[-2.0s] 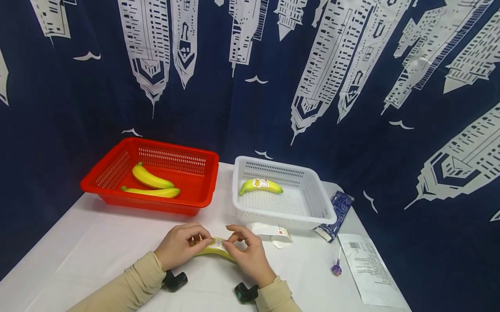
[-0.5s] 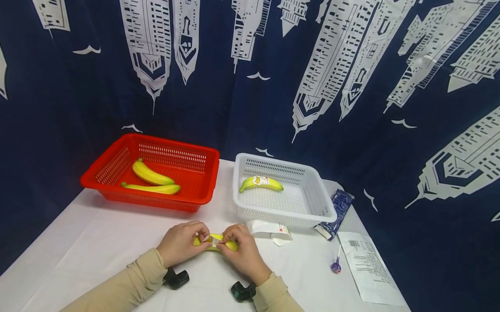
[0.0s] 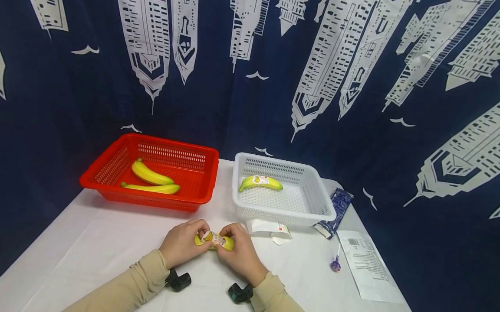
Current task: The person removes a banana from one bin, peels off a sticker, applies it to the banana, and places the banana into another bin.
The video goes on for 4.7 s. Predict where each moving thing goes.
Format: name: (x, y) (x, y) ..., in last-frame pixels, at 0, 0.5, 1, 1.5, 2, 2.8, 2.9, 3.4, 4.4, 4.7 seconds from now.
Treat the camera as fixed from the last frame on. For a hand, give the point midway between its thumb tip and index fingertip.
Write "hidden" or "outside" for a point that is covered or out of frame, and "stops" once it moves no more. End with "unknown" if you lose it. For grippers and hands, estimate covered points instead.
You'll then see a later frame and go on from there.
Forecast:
yellow banana: (215, 242) (214, 243) (214, 243) (214, 244) (215, 243) (215, 243) (216, 243) (217, 243) (236, 253) (252, 257)
white printed sticker: (214, 238) (214, 237) (214, 237) (215, 238) (213, 239) (217, 238) (218, 239) (220, 240) (240, 250) (257, 255)
left hand: (214, 240) (213, 238) (213, 234) (212, 232) (221, 240) (215, 236) (214, 237) (219, 239) (223, 218) (240, 205)
right hand: (224, 242) (224, 240) (227, 237) (231, 234) (224, 239) (228, 241) (230, 241) (232, 243) (257, 254) (273, 259)

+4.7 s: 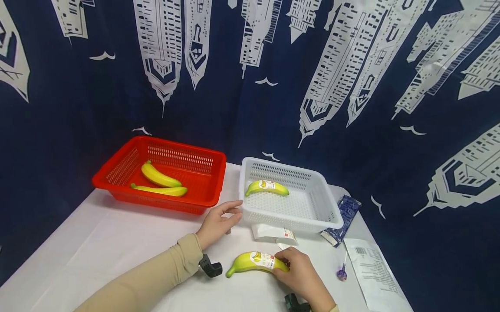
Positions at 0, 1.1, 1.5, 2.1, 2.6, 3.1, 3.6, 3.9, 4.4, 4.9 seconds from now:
yellow banana: (258, 262) (294, 214) (276, 192) (269, 194) stops
white printed sticker: (263, 259) (299, 214) (277, 188) (270, 191) stops
left hand: (246, 209) (251, 206) (250, 207) (251, 208) (250, 209) (250, 210) (251, 212) (253, 216) (253, 222) (240, 217)
right hand: (279, 264) (314, 223) (297, 196) (286, 198) (284, 196) (284, 194) (283, 185) (261, 226) (246, 242) (244, 242)

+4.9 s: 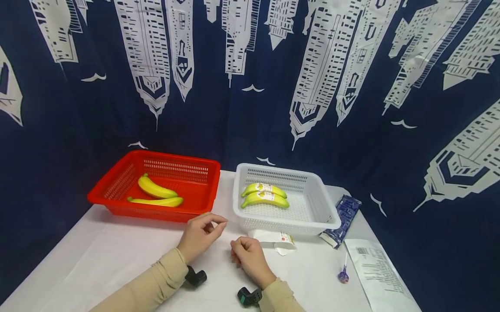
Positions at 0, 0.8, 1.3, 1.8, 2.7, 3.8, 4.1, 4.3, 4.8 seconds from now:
left hand: (230, 222) (186, 210) (185, 210) (185, 191) (159, 171) (154, 193) stops
right hand: (237, 248) (220, 227) (212, 208) stops

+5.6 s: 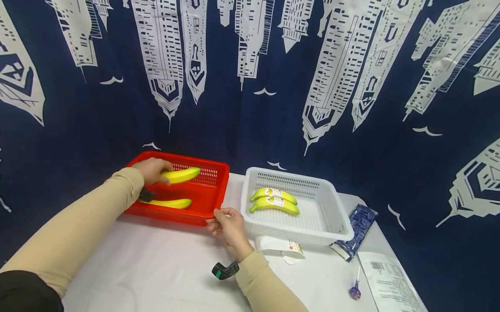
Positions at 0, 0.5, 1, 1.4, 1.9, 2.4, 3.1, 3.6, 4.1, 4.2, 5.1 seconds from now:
yellow banana: (176, 176) (207, 184) (218, 209) (221, 230) (231, 248) (226, 264) (222, 271) stops
white sticker backing strip: (280, 247) (280, 247) (280, 247) (280, 247) (280, 247) (280, 247) (280, 247) (280, 247) (280, 247) (280, 247) (238, 236)
left hand: (178, 180) (209, 189) (220, 220) (224, 235) (232, 255) (229, 269) (224, 264) (223, 260) (220, 253) (221, 252) (226, 244)
right hand: (220, 212) (220, 212) (228, 225) (255, 230) (253, 238) (254, 250) (251, 261) (252, 264) (269, 243) (273, 242) (247, 238)

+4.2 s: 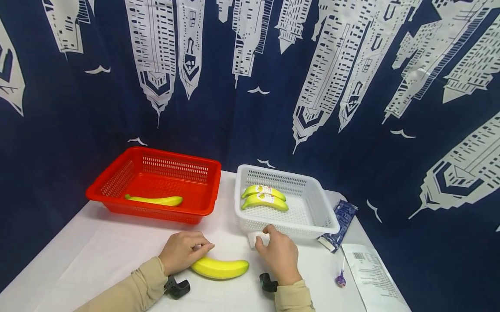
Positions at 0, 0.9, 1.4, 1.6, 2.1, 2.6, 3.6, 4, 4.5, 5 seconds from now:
white sticker backing strip: (262, 239) (241, 233) (230, 241) (231, 244) (233, 239) (237, 236) (228, 244) (230, 247) (229, 249) (233, 247)
left hand: (217, 249) (224, 240) (224, 248) (223, 249) (218, 239) (224, 238) (233, 240) (235, 242) (233, 243) (230, 245)
right hand: (267, 236) (244, 234) (245, 233) (253, 230) (261, 230) (256, 228) (236, 240) (233, 244) (233, 246) (231, 249)

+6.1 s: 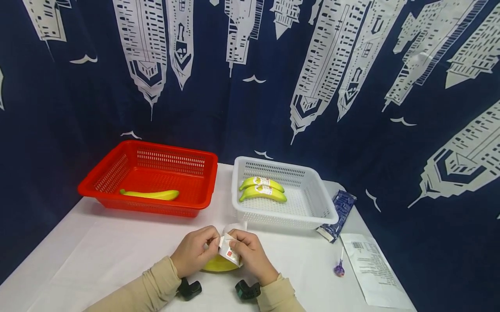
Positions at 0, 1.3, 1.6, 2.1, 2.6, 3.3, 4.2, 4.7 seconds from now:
white sticker backing strip: (230, 243) (228, 245) (227, 244) (232, 243) (235, 240) (242, 233) (234, 236) (237, 244)
white printed sticker: hidden hidden hidden (222, 240) (218, 240) (208, 228) (215, 236) (219, 244)
left hand: (222, 243) (222, 246) (222, 245) (224, 244) (219, 241) (202, 229) (212, 237) (216, 244)
right hand: (234, 246) (232, 249) (236, 248) (244, 245) (251, 243) (268, 238) (249, 232) (230, 244)

